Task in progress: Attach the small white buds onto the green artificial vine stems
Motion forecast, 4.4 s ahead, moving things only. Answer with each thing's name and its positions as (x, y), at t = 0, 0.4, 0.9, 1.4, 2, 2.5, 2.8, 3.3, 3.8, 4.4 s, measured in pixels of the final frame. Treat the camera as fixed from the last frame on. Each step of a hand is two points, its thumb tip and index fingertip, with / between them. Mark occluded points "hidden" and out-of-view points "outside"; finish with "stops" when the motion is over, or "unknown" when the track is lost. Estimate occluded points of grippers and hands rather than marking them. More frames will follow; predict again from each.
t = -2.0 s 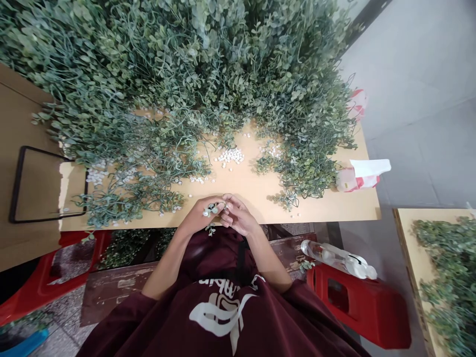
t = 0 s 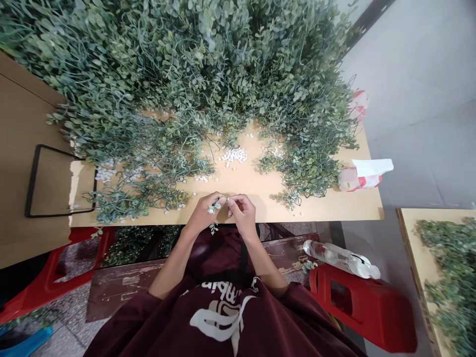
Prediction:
small green artificial vine sprig: (215, 213) (215, 212) (224, 195) (229, 192) (229, 200) (226, 197) stops
small white bud: hidden hidden hidden (244, 201) (232, 210) (230, 204) (230, 204) (228, 204) (225, 209) (224, 209)
left hand: (225, 199)/(223, 206) (223, 197)/(224, 202) (224, 203)/(207, 179) (230, 214)/(234, 209) (226, 208)/(227, 211) (221, 204)/(222, 209) stops
right hand: (229, 199)/(229, 201) (230, 200)/(225, 198) (237, 169)/(234, 168) (245, 201)/(242, 197) (237, 206)/(233, 205) (228, 203)/(227, 204) (229, 203)/(228, 204) (227, 202)/(227, 205) (225, 203)/(226, 207) (224, 204)/(225, 209)

